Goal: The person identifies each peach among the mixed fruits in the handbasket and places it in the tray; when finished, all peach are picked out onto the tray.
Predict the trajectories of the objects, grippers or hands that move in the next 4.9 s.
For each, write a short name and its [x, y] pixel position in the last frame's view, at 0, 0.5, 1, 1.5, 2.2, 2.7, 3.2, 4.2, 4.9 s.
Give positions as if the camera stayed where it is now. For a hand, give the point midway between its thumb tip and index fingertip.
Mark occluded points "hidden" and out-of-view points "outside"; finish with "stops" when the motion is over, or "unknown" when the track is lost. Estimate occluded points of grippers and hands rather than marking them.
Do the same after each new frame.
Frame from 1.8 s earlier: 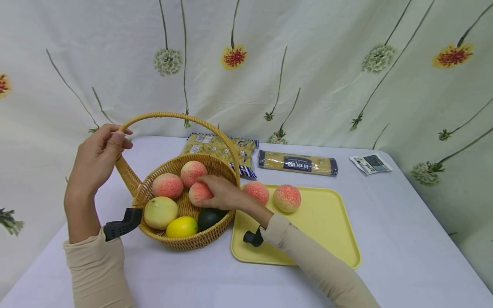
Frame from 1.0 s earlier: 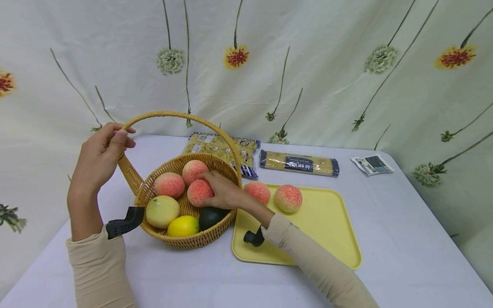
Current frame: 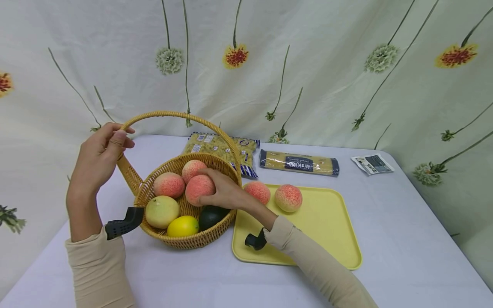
pink peach: [200, 191] [200, 192] [200, 191] [200, 191] [199, 195] [207, 194] [223, 200] [263, 194] [289, 189]
right hand: [188, 185] [187, 187] [185, 186] [186, 187] [186, 191] [195, 190] [210, 195] [252, 188] [277, 184]

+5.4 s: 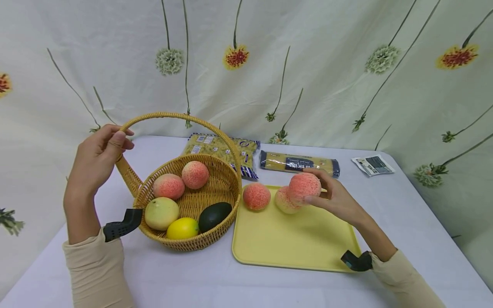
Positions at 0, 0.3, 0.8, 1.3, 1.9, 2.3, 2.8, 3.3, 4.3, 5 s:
pink peach: [305, 189] [312, 189] [319, 192] [323, 194] [321, 198] stops
right hand: [293, 184] [301, 183] [308, 185] [310, 189] [310, 193] stops

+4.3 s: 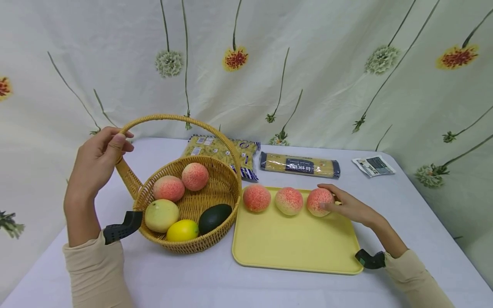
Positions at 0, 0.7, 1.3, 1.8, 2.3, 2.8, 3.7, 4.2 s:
right hand: [309, 194] [310, 195] [312, 183] [302, 178] [292, 181] [290, 182] [243, 193] [221, 194]

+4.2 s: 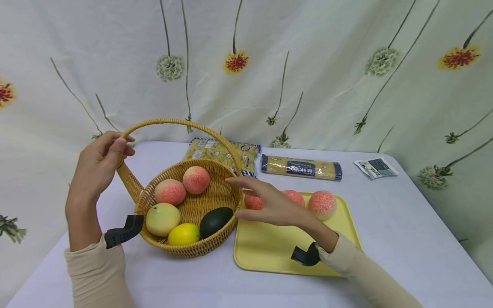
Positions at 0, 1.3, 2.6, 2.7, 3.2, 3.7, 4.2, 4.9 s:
right hand: [221, 197] [185, 172] [164, 162] [164, 161] [167, 159] [168, 158] [170, 164] [176, 174]

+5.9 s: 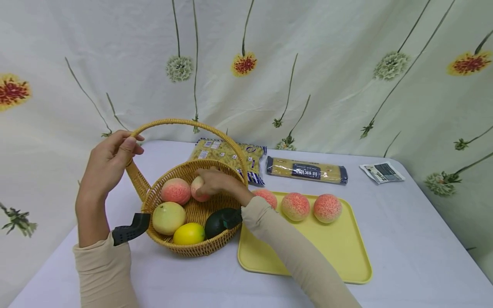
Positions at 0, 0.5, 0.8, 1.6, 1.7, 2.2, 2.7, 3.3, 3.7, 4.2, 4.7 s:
pink and cream peach: [203, 188] [203, 191] [203, 189] [194, 180] [193, 180] [182, 185] [190, 188] [208, 191] [228, 195] [246, 208] [257, 227]
right hand: [185, 183] [185, 186] [186, 185] [177, 178] [176, 178] [167, 181] [172, 184] [195, 187] [213, 189] [233, 203] [243, 223]

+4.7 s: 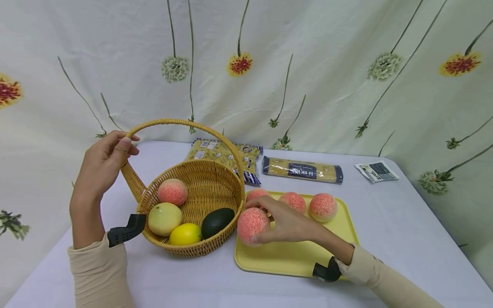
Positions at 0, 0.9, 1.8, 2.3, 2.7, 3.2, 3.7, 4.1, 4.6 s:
pink and cream peach: [253, 227] [258, 238] [255, 240] stops
right hand: [240, 223] [245, 236] [241, 230] [235, 217] [219, 211] [193, 196] [173, 176] [164, 170] [161, 168]

